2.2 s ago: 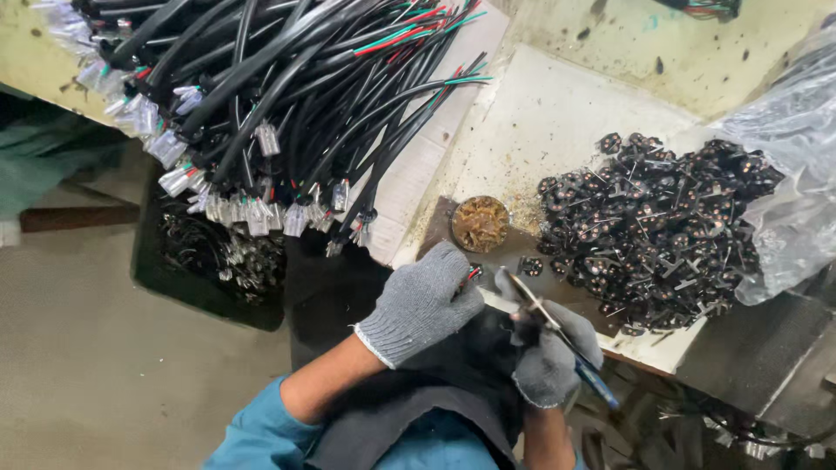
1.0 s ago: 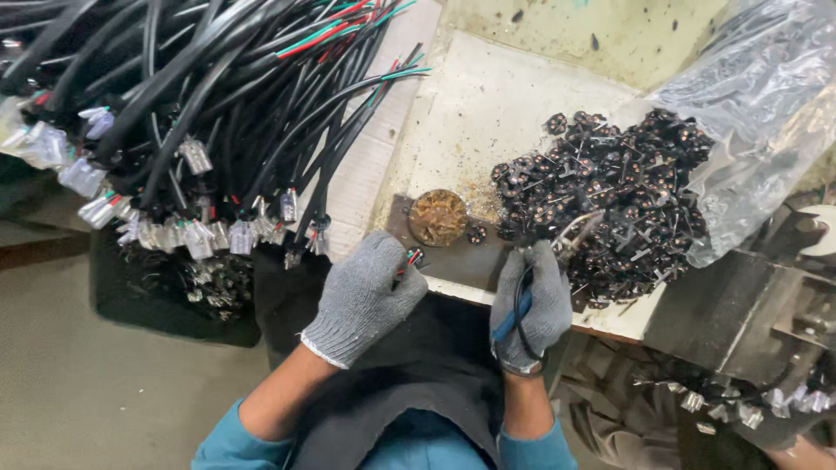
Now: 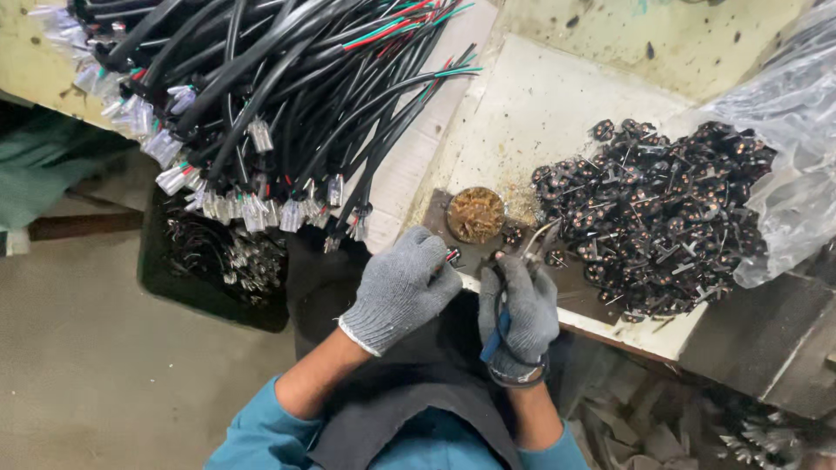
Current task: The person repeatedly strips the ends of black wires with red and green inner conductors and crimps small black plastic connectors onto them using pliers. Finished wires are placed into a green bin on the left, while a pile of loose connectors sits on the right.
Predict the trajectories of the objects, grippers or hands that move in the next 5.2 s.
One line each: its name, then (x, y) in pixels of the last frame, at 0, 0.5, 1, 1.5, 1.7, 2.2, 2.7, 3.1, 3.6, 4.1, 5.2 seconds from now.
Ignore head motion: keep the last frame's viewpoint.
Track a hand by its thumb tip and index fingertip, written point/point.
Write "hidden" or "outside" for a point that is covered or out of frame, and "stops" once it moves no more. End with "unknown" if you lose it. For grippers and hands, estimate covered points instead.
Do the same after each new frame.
blue-handled soldering iron: (515, 290) (505, 271) (511, 286) (514, 288) (537, 301) (542, 306) (536, 320) (533, 317) (540, 310) (543, 311) (541, 324)
black cable with red and green leads: (421, 279) (430, 288) (400, 348) outside hidden hidden hidden hidden hidden hidden hidden
black cable with red and green leads: (359, 114) (359, 114) (359, 114) (355, 139) (353, 150) (348, 180) (411, 332) (430, 326) (435, 335) (432, 339) (400, 291)
small round black connector: (453, 256) (457, 272) (460, 290) hidden hidden hidden hidden hidden hidden hidden hidden
left hand: (453, 270)/(436, 267) (466, 281)/(451, 271) (395, 348)/(413, 321) outside (367, 127)/(343, 110) (398, 180)/(406, 144) (447, 314)/(453, 309) (470, 315)/(467, 309) (469, 321)/(470, 322) (468, 339)/(461, 344) (450, 266)/(443, 261)
right hand: (490, 277)/(503, 263) (470, 264)/(510, 235) (496, 273)/(499, 258) (505, 274)/(515, 260) (529, 285)/(535, 267) (525, 292)/(531, 282) (506, 319)/(545, 299) (508, 309)/(552, 284) (492, 322)/(532, 281) (488, 317)/(534, 280) (499, 299)/(548, 287)

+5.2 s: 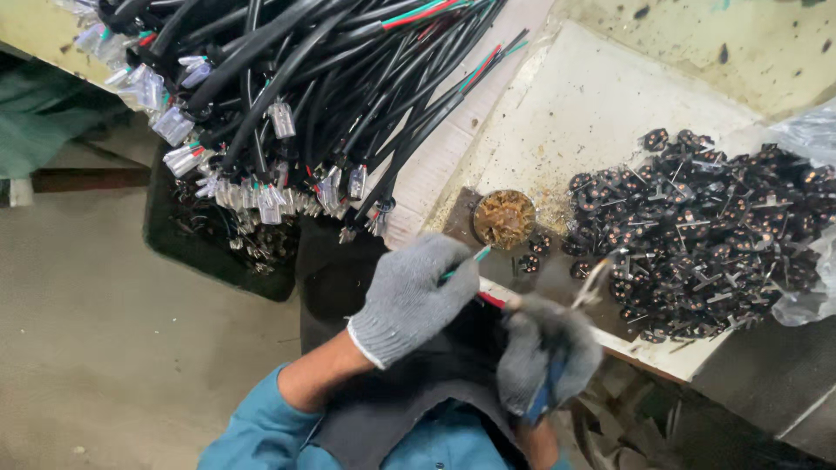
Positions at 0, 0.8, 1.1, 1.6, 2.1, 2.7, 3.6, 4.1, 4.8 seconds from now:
blue-handled soldering iron: (564, 339) (570, 351) (551, 359) (565, 352) (565, 354) (567, 351) (571, 350) (570, 351) (555, 351)
black cable with red and green leads: (418, 290) (445, 309) (446, 314) (445, 309) (446, 313) (441, 310) (446, 310) stops
small round black connector: (528, 264) (505, 268) stops
left hand: (474, 270)/(467, 264) (499, 290)/(490, 278) (503, 297)/(492, 283) (502, 293)/(493, 279) (503, 296)/(490, 281) (499, 297)/(483, 285) (505, 295)/(487, 282) (507, 299)/(490, 282) (505, 290)/(490, 280)
right hand: (520, 307)/(576, 302) (563, 344)/(561, 320) (537, 345)/(541, 322) (550, 348)/(556, 323) (547, 334)/(550, 315) (546, 327)/(549, 313) (554, 333)/(554, 314) (556, 330)/(556, 314) (532, 337)/(534, 317)

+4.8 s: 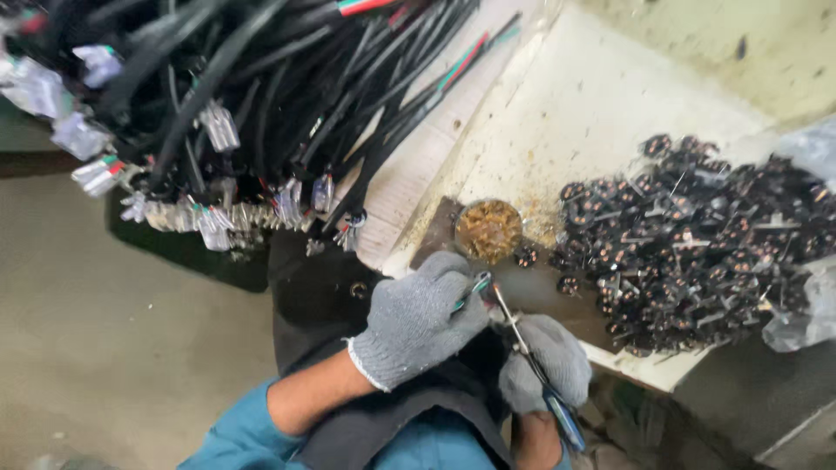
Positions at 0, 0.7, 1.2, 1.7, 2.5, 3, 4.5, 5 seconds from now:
blue-handled soldering iron: (534, 363) (567, 345) (626, 373) (573, 331) (552, 336) (575, 350) (540, 330) (537, 357)
black cable with red and green leads: (423, 320) (422, 315) (420, 312) (405, 310) (412, 310) (412, 311) (407, 311) (418, 316)
small round black connector: (482, 281) (482, 276) (483, 274) (464, 272) (476, 276) (477, 282) (478, 282) (489, 288)
left hand: (484, 300)/(468, 289) (483, 296)/(466, 285) (481, 292)/(466, 283) (468, 291)/(452, 284) (473, 299)/(457, 289) (473, 306)/(458, 295) (467, 299)/(452, 285) (472, 332)/(479, 315)
right hand: (511, 348)/(514, 325) (570, 327)/(553, 308) (560, 322)/(542, 306) (595, 294)/(583, 272) (533, 337)/(526, 307) (550, 341)/(530, 309) (516, 321)/(527, 312) (502, 328)/(517, 327)

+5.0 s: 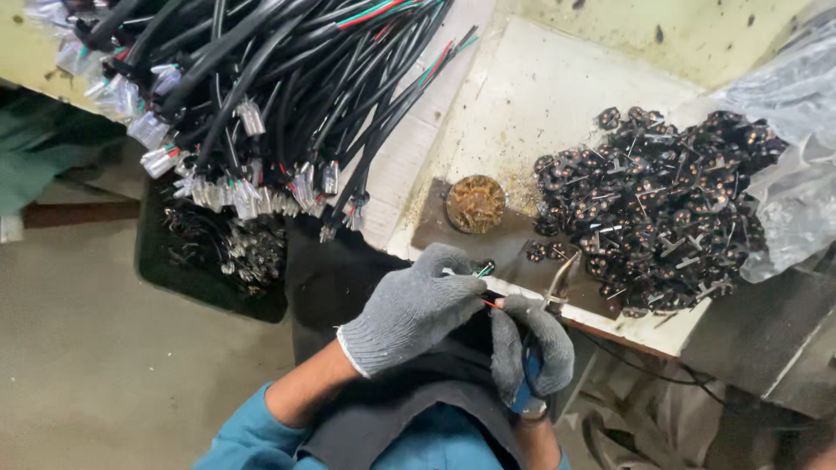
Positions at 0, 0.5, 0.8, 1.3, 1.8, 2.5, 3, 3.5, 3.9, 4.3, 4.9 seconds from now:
blue-handled soldering iron: (539, 333) (539, 325) (544, 324) (541, 316) (529, 312) (544, 291) (505, 303) (498, 288) (509, 298) (510, 303) (533, 339)
black cable with red and green leads: (425, 303) (427, 313) (428, 320) (427, 317) (418, 315) (406, 275) (409, 291) (418, 293) stops
small round black connector: (486, 268) (489, 271) (489, 283) (487, 282) (472, 285) hidden hidden hidden (466, 253) stops
left hand: (475, 310)/(479, 293) (478, 317)/(474, 299) (478, 323)/(476, 306) (476, 323)/(476, 304) (467, 315)/(462, 298) (450, 241)/(440, 237) (454, 262)/(445, 259) (462, 268)/(464, 258) (466, 268)/(449, 265) (466, 270)/(450, 266) (470, 276)/(454, 270)
right hand: (504, 311)/(517, 306) (493, 319)/(543, 297) (497, 316)/(548, 297) (498, 309)/(548, 290) (487, 306)/(535, 282) (504, 274)/(550, 263) (465, 286)/(499, 270) (464, 282)/(498, 265) (478, 286)/(515, 269) (476, 288)/(509, 274) (519, 326)/(519, 309)

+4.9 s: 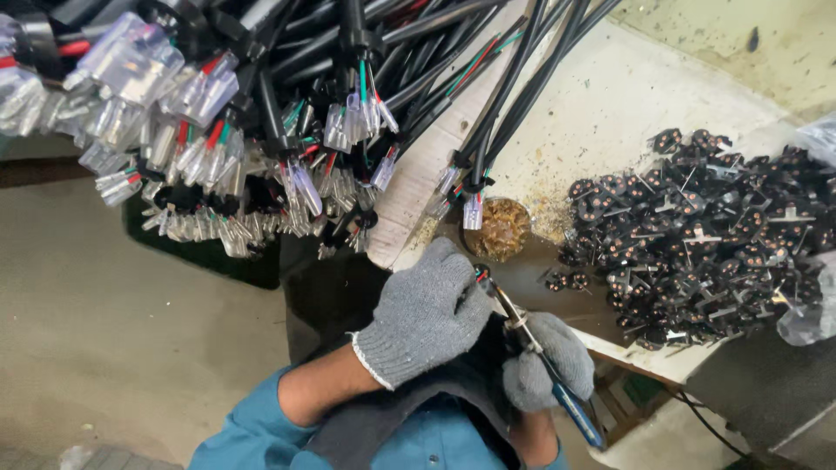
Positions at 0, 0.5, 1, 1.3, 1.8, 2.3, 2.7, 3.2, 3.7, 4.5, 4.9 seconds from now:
blue-handled soldering iron: (542, 358) (531, 363) (536, 357) (541, 356) (542, 361) (526, 358) (539, 352) (561, 343) (612, 339) (544, 326) (523, 325)
black cable with red and green leads: (428, 311) (424, 313) (425, 309) (427, 310) (427, 314) (426, 309) (424, 308) (427, 302) (427, 290) (415, 294) (416, 295)
left hand: (483, 291)/(466, 283) (483, 297)/(460, 288) (484, 292)/(462, 282) (486, 292)/(464, 283) (489, 295)/(466, 285) (485, 295)/(466, 281) (483, 296)/(463, 282) (482, 285)/(463, 272) (483, 276)/(465, 261) (470, 278)/(450, 269) (470, 277)/(451, 266)
right hand: (530, 345)/(530, 320) (517, 336)/(517, 323) (518, 337)/(522, 315) (526, 332)/(527, 314) (522, 335)/(525, 318) (513, 339)/(516, 321) (519, 328)/(523, 308) (539, 312)/(539, 297) (558, 346)/(591, 321) (555, 285)/(568, 279) (533, 294)/(540, 272)

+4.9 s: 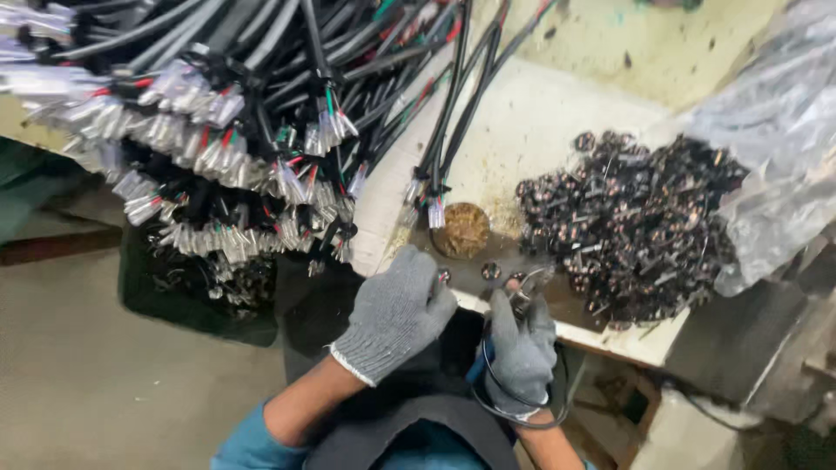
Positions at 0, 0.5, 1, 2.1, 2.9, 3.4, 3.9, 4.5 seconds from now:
blue-handled soldering iron: (500, 329) (534, 319) (510, 295) (492, 300) (515, 297) (566, 312) (515, 325) (536, 313)
black cable with red and green leads: (398, 311) (403, 306) (407, 308) outside hidden hidden hidden hidden
black cable with red and green leads: hidden hidden hidden hidden (333, 114) (454, 315) (418, 341) (426, 338)
small bunch of black cables: (462, 99) (462, 99) (462, 99) (462, 99) (362, 88) (381, 121) stops
small round black connector: (491, 272) (491, 272) (481, 270) hidden (474, 266) stops
left hand: (445, 288)/(426, 280) (449, 286)/(432, 277) (450, 288)/(435, 276) outside (366, 106)/(366, 101) (458, 310)/(477, 275) (454, 331)/(454, 321) (470, 329)/(473, 320)
right hand: (505, 300)/(507, 277) (522, 290)/(532, 280) (481, 280)/(490, 265) (473, 274)/(485, 258) (496, 277)/(508, 267) (525, 307)/(554, 284) (487, 319)/(518, 293) (484, 318)/(521, 286)

